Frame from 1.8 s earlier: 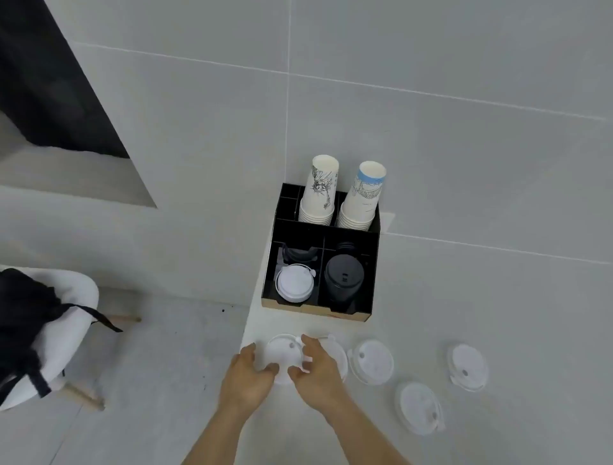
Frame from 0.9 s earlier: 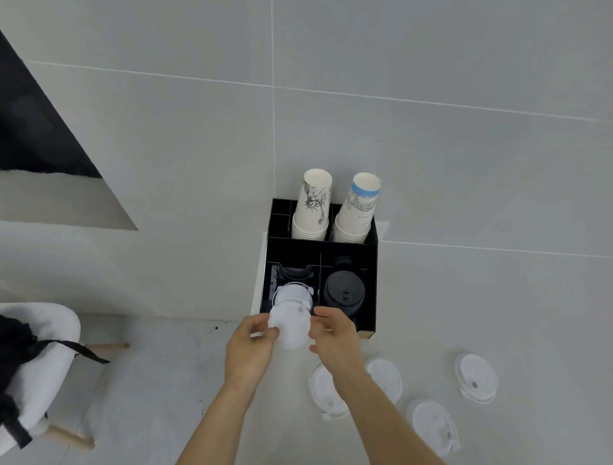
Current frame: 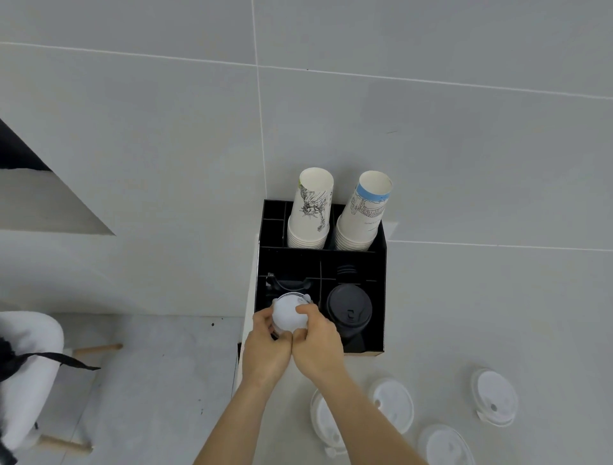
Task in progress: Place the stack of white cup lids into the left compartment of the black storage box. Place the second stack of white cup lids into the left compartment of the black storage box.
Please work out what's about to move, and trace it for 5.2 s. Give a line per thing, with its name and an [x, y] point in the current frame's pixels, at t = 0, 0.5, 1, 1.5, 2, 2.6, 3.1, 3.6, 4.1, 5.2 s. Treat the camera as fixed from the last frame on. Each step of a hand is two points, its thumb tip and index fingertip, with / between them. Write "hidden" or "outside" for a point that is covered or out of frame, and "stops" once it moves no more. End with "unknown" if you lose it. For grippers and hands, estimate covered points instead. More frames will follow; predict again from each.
white cup lid stack: [328, 420] [328, 420] [328, 420] [344, 424] [326, 384] [294, 318] [291, 311] [291, 312] [297, 320] [297, 320]
white cup lid stack: hidden hidden hidden hidden [330, 416] [330, 416] [330, 416] [330, 416] [330, 416] [306, 354]
left hand: [286, 335]/[277, 310] [283, 336]/[277, 309] [287, 367]/[291, 353] [330, 425]/[317, 396] [296, 391]/[299, 366] [275, 329]/[272, 301] [281, 330]/[273, 298] [279, 330]/[267, 300] [294, 371]/[304, 357] [277, 365]/[282, 339]
right hand: [302, 333]/[298, 308] [303, 332]/[298, 310] [362, 386]/[346, 369] [373, 443]/[363, 403] [362, 398]/[349, 370] [323, 333]/[311, 305] [302, 327]/[300, 302] [309, 327]/[301, 302] [371, 387]/[356, 371] [342, 354]/[330, 344]

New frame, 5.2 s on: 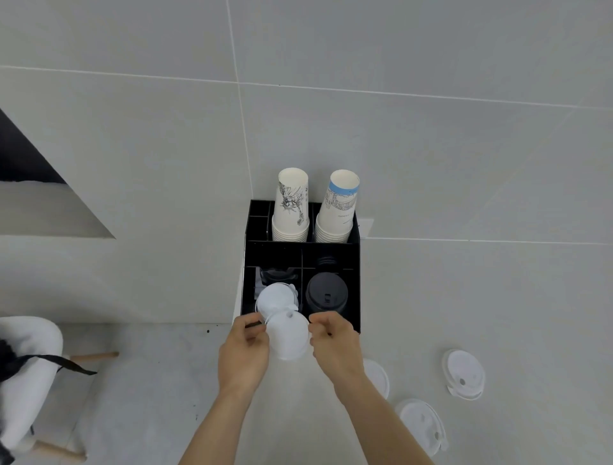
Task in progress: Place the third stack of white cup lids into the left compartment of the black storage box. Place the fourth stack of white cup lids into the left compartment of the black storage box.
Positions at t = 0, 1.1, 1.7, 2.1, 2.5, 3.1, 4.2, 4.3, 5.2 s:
white cup lid stack: [288, 334] [277, 300] [276, 300] [277, 300] [278, 301] [278, 301] [278, 301] [278, 301] hidden
white cup lid stack: [376, 380] [376, 380] [376, 380] [376, 380] [376, 380] [376, 380] [320, 342] [307, 331] [277, 299]
left hand: [259, 338]/[264, 316] [264, 314]/[260, 284] [264, 313]/[258, 282] [269, 319]/[266, 286] [265, 318]/[264, 292] [345, 385]/[341, 364] [295, 360]/[299, 333] [282, 346]/[284, 321] [261, 313]/[259, 289]
right hand: [317, 327]/[306, 319] [289, 306]/[285, 294] [285, 304]/[283, 287] [285, 308]/[284, 293] [316, 309]/[304, 299] [404, 386]/[397, 359] [359, 344]/[349, 332] [344, 333]/[335, 320] [293, 303]/[290, 291]

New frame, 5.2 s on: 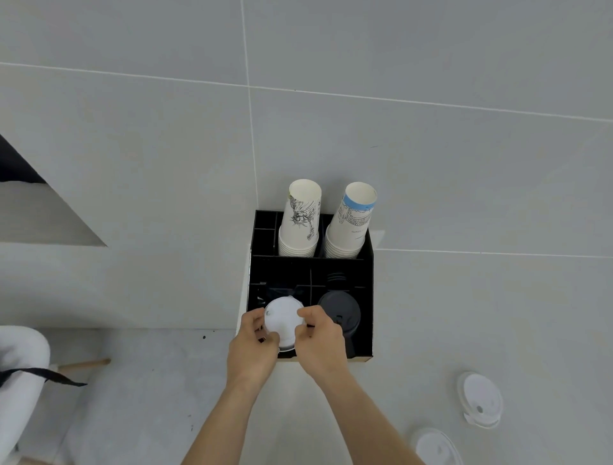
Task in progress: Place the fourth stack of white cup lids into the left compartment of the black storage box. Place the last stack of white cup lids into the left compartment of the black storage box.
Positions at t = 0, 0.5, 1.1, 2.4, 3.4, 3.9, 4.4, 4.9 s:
white cup lid stack: [436, 449] [436, 449] [436, 449] [409, 403] [283, 320] stops
left hand: [268, 339]/[266, 311] [276, 343]/[269, 315] [341, 394]/[342, 373] [393, 426]/[399, 399] [264, 333]/[265, 306] [268, 338]/[272, 311] [267, 338]/[268, 310] [308, 335]/[318, 317]
right hand: [304, 328]/[299, 314] [291, 336]/[293, 314] [420, 398]/[407, 384] [448, 414]/[433, 392] [299, 330]/[297, 306] [294, 334]/[295, 310] [294, 335]/[294, 313] [389, 337]/[376, 322]

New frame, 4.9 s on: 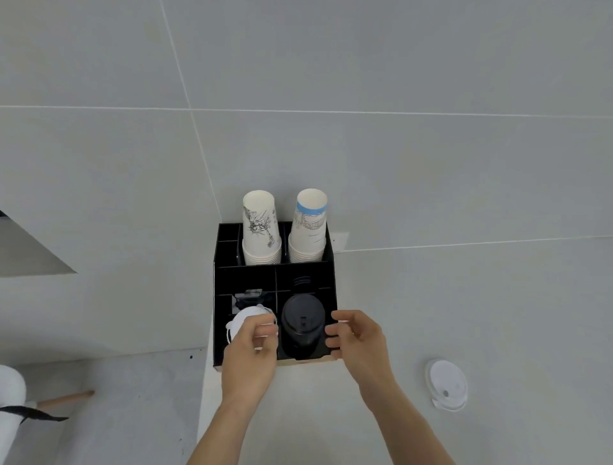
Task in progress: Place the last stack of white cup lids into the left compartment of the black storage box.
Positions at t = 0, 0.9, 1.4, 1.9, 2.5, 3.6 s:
white cup lid stack: [446, 384] [448, 382] [435, 374] [360, 330] [254, 325] [255, 328]
left hand: [270, 338]/[277, 320] [485, 386]/[443, 357] [461, 376]/[431, 353] [371, 337]/[348, 312] [240, 332]/[228, 308] [242, 345]/[241, 314]
right hand: [346, 331]/[333, 319] [471, 396]/[480, 362] [469, 387]/[469, 356] [379, 332]/[387, 311] [262, 330]/[264, 304] [260, 347]/[252, 318]

